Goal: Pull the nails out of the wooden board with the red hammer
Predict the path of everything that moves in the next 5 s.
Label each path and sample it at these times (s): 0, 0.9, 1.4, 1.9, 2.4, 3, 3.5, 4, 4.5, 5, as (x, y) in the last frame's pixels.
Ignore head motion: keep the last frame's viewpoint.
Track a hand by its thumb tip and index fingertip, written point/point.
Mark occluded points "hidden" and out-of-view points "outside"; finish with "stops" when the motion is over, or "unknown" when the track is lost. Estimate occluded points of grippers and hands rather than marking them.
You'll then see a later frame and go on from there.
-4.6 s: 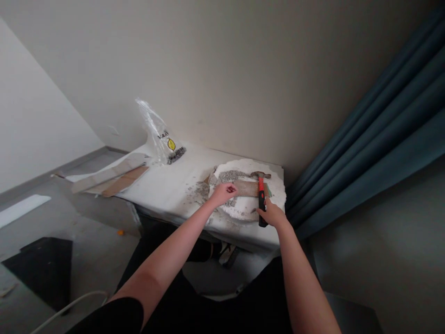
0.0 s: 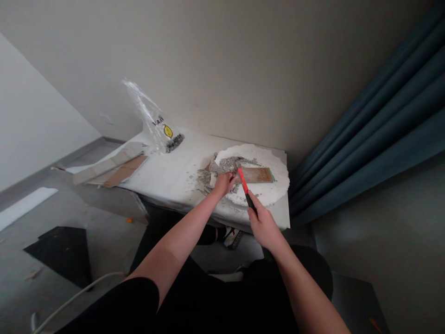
red and black claw hammer: (247, 194) (251, 194) (249, 195) (248, 194) (252, 194) (249, 195) (249, 196) (259, 190) (270, 195) (270, 195)
small metal nail: hidden (235, 178) (236, 176) (235, 175) (236, 175) (226, 174) (200, 172) hidden hidden hidden
right hand: (249, 209)/(248, 190) (251, 207)/(251, 188) (250, 208)/(250, 190) (249, 209)/(249, 190) (252, 206)/(251, 188) (249, 208)/(247, 191) (249, 208)/(248, 191) (259, 202)/(260, 186) (267, 198)/(269, 186) (266, 199)/(268, 186)

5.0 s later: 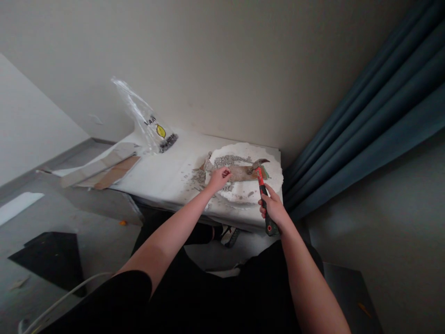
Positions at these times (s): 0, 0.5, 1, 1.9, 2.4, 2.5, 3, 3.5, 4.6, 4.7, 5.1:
red and black claw hammer: (264, 191) (263, 191) (263, 190) (262, 189) (249, 190) (248, 192) (250, 190) (248, 190) (247, 190) (248, 188) (245, 192)
right hand: (260, 195)/(262, 183) (259, 195)/(261, 183) (259, 195)/(261, 183) (257, 196)/(260, 183) (250, 203)/(248, 186) (250, 203)/(248, 186) (251, 203)/(249, 185) (248, 203)/(247, 185) stops

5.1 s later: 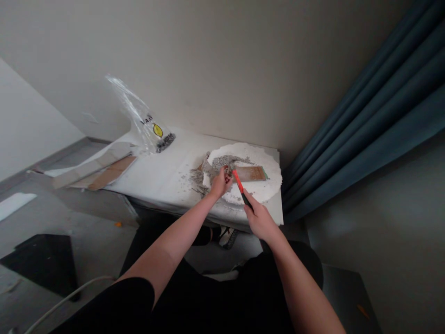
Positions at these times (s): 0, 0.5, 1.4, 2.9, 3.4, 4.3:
red and black claw hammer: (243, 195) (245, 191) (246, 191) (249, 194) (253, 194) (259, 193)
small metal nail: (228, 173) (229, 173) (228, 173) (204, 192) hidden hidden
left hand: (231, 181)/(229, 169) (232, 181)/(230, 170) (232, 181)/(229, 169) (204, 193)/(202, 194) (200, 196)/(201, 198) (230, 180)/(234, 179)

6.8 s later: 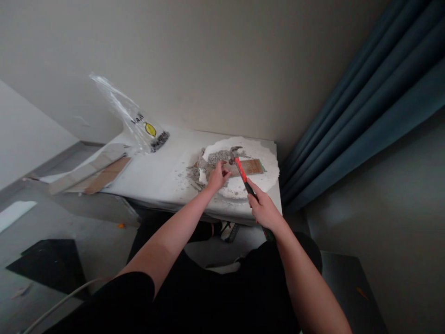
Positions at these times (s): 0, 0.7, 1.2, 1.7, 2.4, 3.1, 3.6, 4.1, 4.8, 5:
red and black claw hammer: (247, 184) (244, 188) (245, 185) (245, 188) (242, 190) (254, 185) stops
small metal nail: (227, 167) (227, 168) (228, 167) (227, 168) (202, 167) hidden hidden hidden hidden hidden
small metal nail: hidden hidden hidden hidden hidden hidden hidden (196, 166) (229, 169) (230, 169)
left hand: (229, 174)/(227, 164) (229, 175)/(228, 165) (230, 175)/(228, 164) (231, 175)/(229, 165) (201, 172)/(198, 164) (197, 190)/(200, 190) (196, 191)/(198, 192) (199, 170)/(197, 164) (230, 172)/(231, 171) (230, 172)/(232, 171)

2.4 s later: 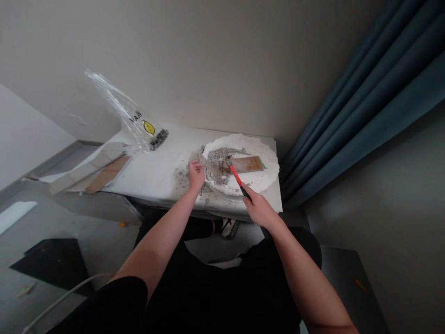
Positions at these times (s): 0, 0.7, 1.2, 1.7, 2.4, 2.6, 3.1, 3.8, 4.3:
red and black claw hammer: (242, 187) (255, 182) (255, 184) (256, 184) (256, 183) (256, 183) (256, 183) (245, 183) (247, 181)
small metal nail: hidden hidden hidden (195, 164) (229, 166) stops
left hand: (201, 170)/(198, 162) (198, 188)/(200, 188) (196, 189)/(198, 190) (199, 168)/(196, 162) (230, 170)/(231, 168) (230, 170)/(232, 168) (230, 171)/(233, 168) (231, 171)/(229, 162) (231, 172)/(229, 163)
right hand: (245, 198)/(242, 182) (254, 193)/(252, 177) (256, 191)/(254, 178) unknown

